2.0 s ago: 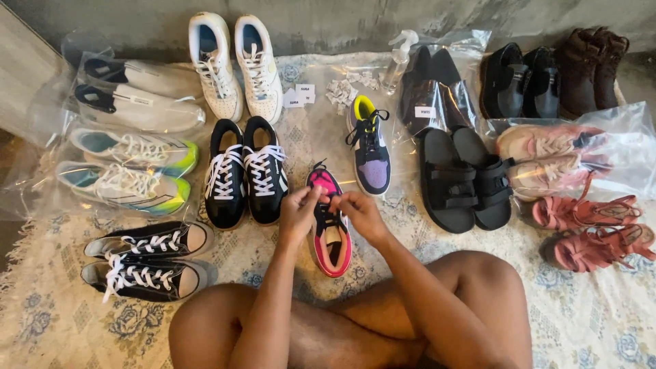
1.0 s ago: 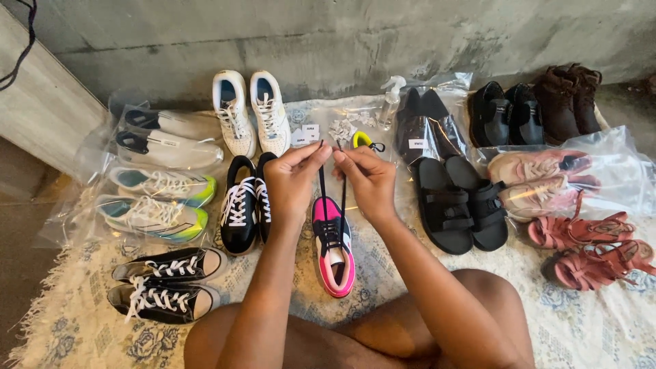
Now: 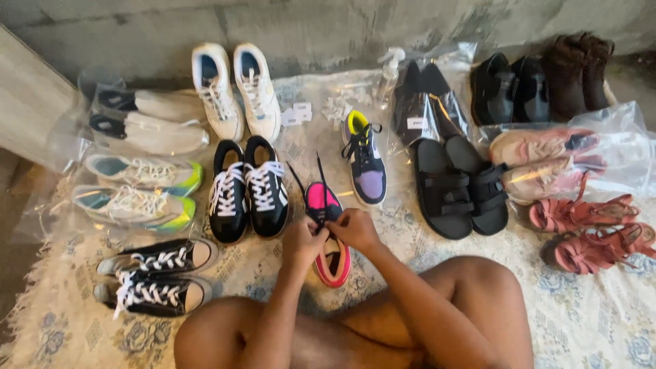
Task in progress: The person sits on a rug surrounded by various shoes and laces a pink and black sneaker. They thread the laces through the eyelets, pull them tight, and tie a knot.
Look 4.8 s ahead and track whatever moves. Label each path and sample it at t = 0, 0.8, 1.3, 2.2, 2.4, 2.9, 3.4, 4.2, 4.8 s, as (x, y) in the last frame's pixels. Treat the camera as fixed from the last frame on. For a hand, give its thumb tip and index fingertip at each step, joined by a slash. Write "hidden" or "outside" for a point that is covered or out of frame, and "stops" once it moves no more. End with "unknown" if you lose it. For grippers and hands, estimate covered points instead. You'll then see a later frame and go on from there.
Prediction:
black shoelace of the pink sneaker: (324, 215) (328, 222) (322, 229) (328, 221) (327, 222) (319, 223) (324, 230) (328, 237) (329, 237)
left hand: (329, 232)/(316, 234) (317, 216)/(318, 219) (324, 201)/(321, 199) (333, 227)/(331, 219) (331, 233)/(326, 224) (286, 213)/(289, 208) (256, 218)/(258, 214) (271, 231)/(258, 223) (328, 252)/(317, 244)
right hand: (327, 226)/(338, 227) (344, 209)/(340, 213) (325, 228)/(321, 228) (331, 220)/(328, 224) (335, 219)/(331, 225) (339, 211)/(339, 217) (394, 192)/(395, 206) (379, 220)/(403, 220) (340, 242)/(347, 246)

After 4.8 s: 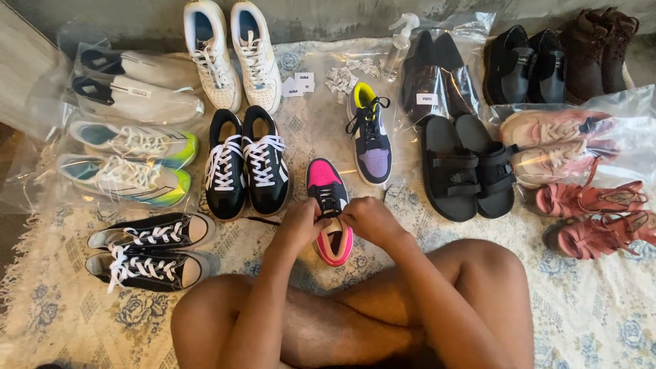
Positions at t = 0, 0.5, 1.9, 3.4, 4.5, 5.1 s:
left hand: (329, 226)/(318, 218) (316, 218)/(315, 219) (323, 195)/(328, 205) (317, 221)/(318, 218) (326, 188)/(329, 200) (326, 190)/(330, 188)
right hand: (342, 217)/(349, 221) (346, 208)/(348, 210) (340, 187)/(340, 206) (345, 220)/(342, 216) (336, 187)/(332, 197) (335, 199)/(332, 190)

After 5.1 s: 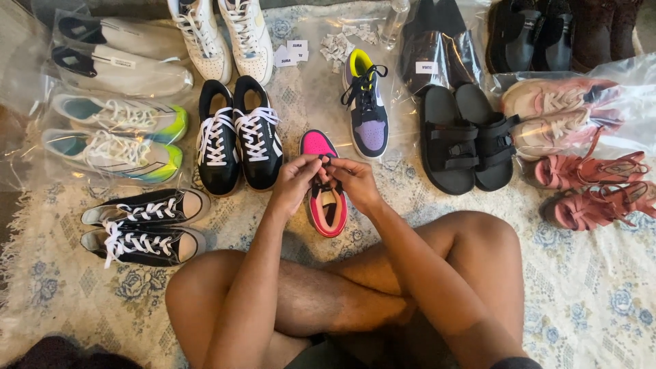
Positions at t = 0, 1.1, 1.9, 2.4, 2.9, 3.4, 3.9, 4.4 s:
left hand: (321, 159)/(325, 157) (319, 187)/(313, 197) (328, 164)/(331, 162) (334, 171)/(324, 158) (333, 174)/(335, 161) (332, 182)/(330, 170) (329, 177)/(333, 168) (325, 167)/(323, 158)
right hand: (331, 169)/(328, 160) (339, 188)/(340, 190) (336, 167)/(331, 158) (335, 167)/(332, 160) (338, 161)/(337, 162) (337, 158)/(338, 163) (335, 160)/(333, 162) (333, 163)/(331, 165)

